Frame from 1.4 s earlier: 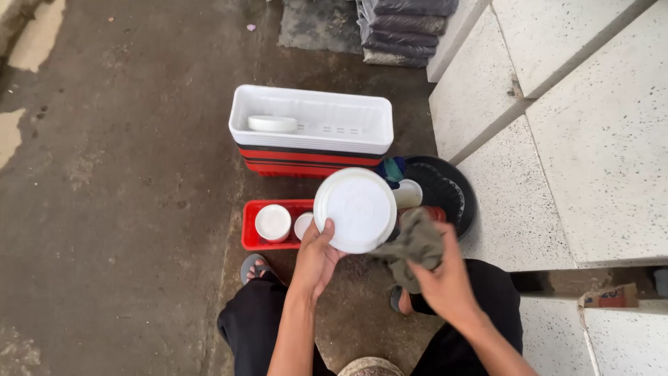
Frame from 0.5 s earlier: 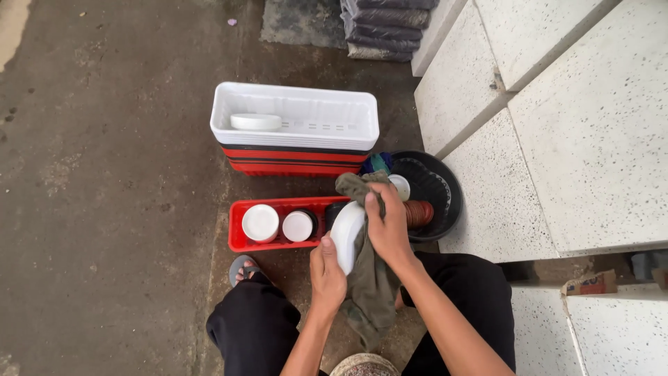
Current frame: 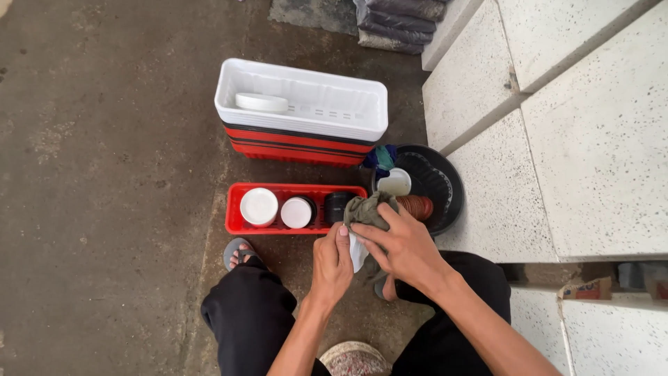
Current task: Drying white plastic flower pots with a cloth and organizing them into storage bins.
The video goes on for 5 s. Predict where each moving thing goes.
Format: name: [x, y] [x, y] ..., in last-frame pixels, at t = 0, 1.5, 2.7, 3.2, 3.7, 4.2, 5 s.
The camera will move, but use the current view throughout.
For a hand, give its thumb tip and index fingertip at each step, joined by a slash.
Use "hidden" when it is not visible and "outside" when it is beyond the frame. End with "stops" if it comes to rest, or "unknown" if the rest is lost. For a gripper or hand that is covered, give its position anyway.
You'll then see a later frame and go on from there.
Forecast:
olive green cloth: [371, 214] [393, 259] [372, 283] [411, 219] [369, 202] [408, 250] [355, 281]
white saucer with yellowed rim: [356, 249] [356, 254] [315, 233] [333, 239] [348, 251] [345, 231] [353, 245]
left hand: [338, 229]/[354, 244] [344, 272]/[356, 272] [326, 261]/[312, 225] [342, 237]/[341, 221] [320, 237]/[353, 226] [301, 224]/[334, 203] [332, 239]/[363, 239]
right hand: [362, 234]/[349, 223] [394, 221]/[384, 219] [371, 245]/[372, 235] [488, 171]/[449, 147] [373, 206]/[380, 201] [418, 241]/[414, 233] [355, 300]/[359, 267]

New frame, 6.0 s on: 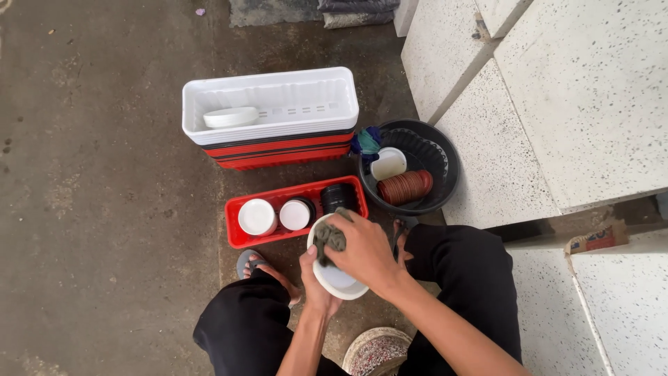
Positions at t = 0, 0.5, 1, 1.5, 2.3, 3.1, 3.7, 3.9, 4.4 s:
olive green cloth: [332, 238] [382, 178] [360, 151] [363, 141] [453, 121] [467, 130] [468, 130] [471, 128] [474, 118]
white saucer with yellowed rim: [339, 259] [276, 216] [278, 165] [308, 108] stops
white plastic saucer: [387, 163] [387, 163] [387, 163] [387, 163] [387, 163] [387, 163] [397, 163] [395, 160] [398, 149]
left hand: [310, 245]/[340, 232] [241, 220]/[252, 200] [250, 161]/[239, 153] [264, 111]/[235, 123] [380, 158]/[373, 147] [384, 179]/[373, 177] [378, 175]/[379, 163] [376, 171]/[380, 164] [390, 165]/[398, 155]
right hand: [326, 244]/[326, 226] [380, 170]/[375, 156] [363, 143]/[362, 133] [367, 130]/[365, 125] [465, 113]/[467, 109] [477, 121]/[488, 119] [481, 124]/[488, 117] [484, 119]/[493, 114] [482, 109]/[488, 106]

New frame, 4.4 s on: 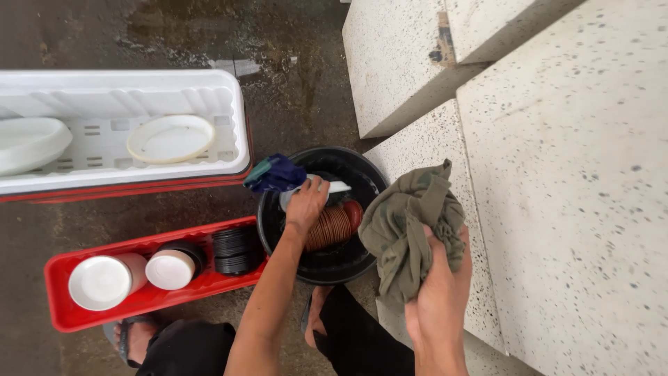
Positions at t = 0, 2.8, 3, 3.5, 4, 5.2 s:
olive green cloth: [411, 228] outside [192, 366] [205, 318] [215, 277] [230, 323]
white plastic saucer: [318, 190] hidden hidden hidden [156, 367] [211, 300]
right hand: [425, 226]/[435, 203] outside outside/[180, 374] unknown

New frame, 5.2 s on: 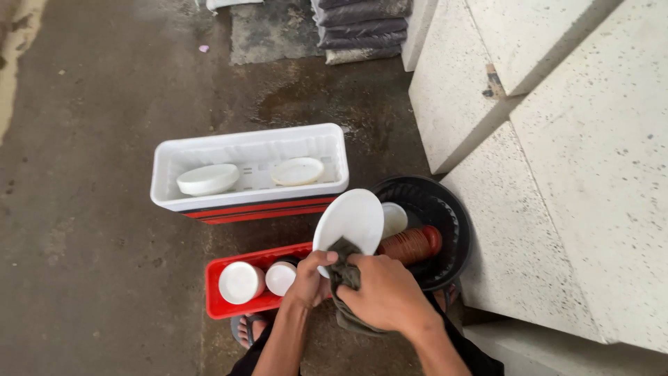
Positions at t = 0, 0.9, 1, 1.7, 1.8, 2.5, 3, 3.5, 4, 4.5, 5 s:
olive green cloth: [348, 277] [377, 213] [373, 212] [364, 215] [364, 217] [350, 227] [354, 228] [351, 232] [360, 215] [350, 234] [362, 222]
white plastic saucer: [349, 230] [352, 215] [350, 220] [348, 233] [346, 233] [337, 246] [330, 220] [331, 197] [331, 213] stops
left hand: [332, 258]/[352, 239] [335, 244]/[355, 219] [334, 248]/[351, 218] [336, 247]/[351, 215] [335, 245]/[350, 214] [329, 248]/[344, 244] [316, 235]/[326, 209] [314, 223]/[310, 199] [329, 214]/[329, 199] [319, 211]/[319, 198] [328, 205]/[328, 188]
right hand: [340, 287]/[341, 283] [373, 219]/[382, 194] [367, 217]/[378, 193] [369, 211]/[363, 194] [371, 210]/[364, 193] [358, 228]/[336, 209] [364, 205]/[360, 187] [352, 210]/[353, 206] [368, 205]/[374, 171] [346, 215]/[349, 208] [355, 209]/[368, 174]

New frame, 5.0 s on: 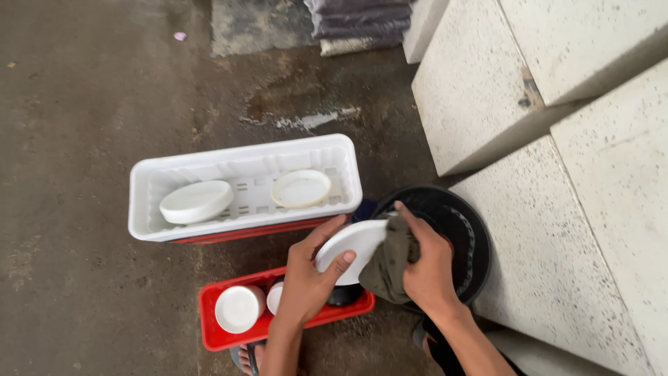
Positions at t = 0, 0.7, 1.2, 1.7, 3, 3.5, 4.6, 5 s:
olive green cloth: [388, 261] [382, 265] [384, 265] [384, 268] [402, 265] [393, 266] [387, 263] [400, 256]
white plastic saucer: [353, 251] [351, 240] [359, 236] [348, 258] [365, 251] [369, 225] [371, 212] [377, 221]
left hand: [355, 251]/[349, 222] [339, 242]/[331, 218] [335, 246]/[344, 231] [347, 238]/[355, 238] [339, 233]/[350, 225] [334, 222]/[343, 227] [333, 222]/[348, 208] [338, 214]/[359, 210]
right hand: [380, 246]/[394, 204] [390, 249]/[406, 191] [403, 224]/[399, 214] [387, 247]/[391, 201] [390, 249]/[407, 199] [393, 233]/[403, 212] [395, 218]/[411, 193] [398, 232]/[399, 221]

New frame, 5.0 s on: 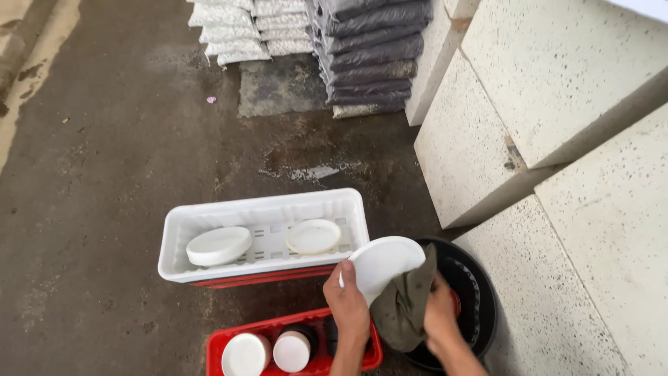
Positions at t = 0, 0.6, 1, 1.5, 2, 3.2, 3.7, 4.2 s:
olive green cloth: [405, 303] [393, 305] [405, 305] [405, 307] [397, 302] [383, 314] [385, 332] [363, 345]
white plastic saucer: [382, 267] [374, 265] [372, 281] [381, 270] [381, 259] [339, 289] [366, 306] [371, 298]
left hand: [347, 260]/[366, 257] [336, 264]/[353, 258] [356, 262]/[364, 254] [343, 258]/[356, 246] [336, 258]/[355, 247] [298, 280]/[334, 241] [352, 297]/[381, 255] [363, 282]/[382, 264]
right hand: [402, 279]/[403, 269] [394, 276]/[401, 263] [399, 272]/[407, 247] [398, 272]/[414, 249] [393, 278]/[417, 250] [370, 323]/[382, 298] [386, 322]/[391, 311] [367, 353]/[378, 331]

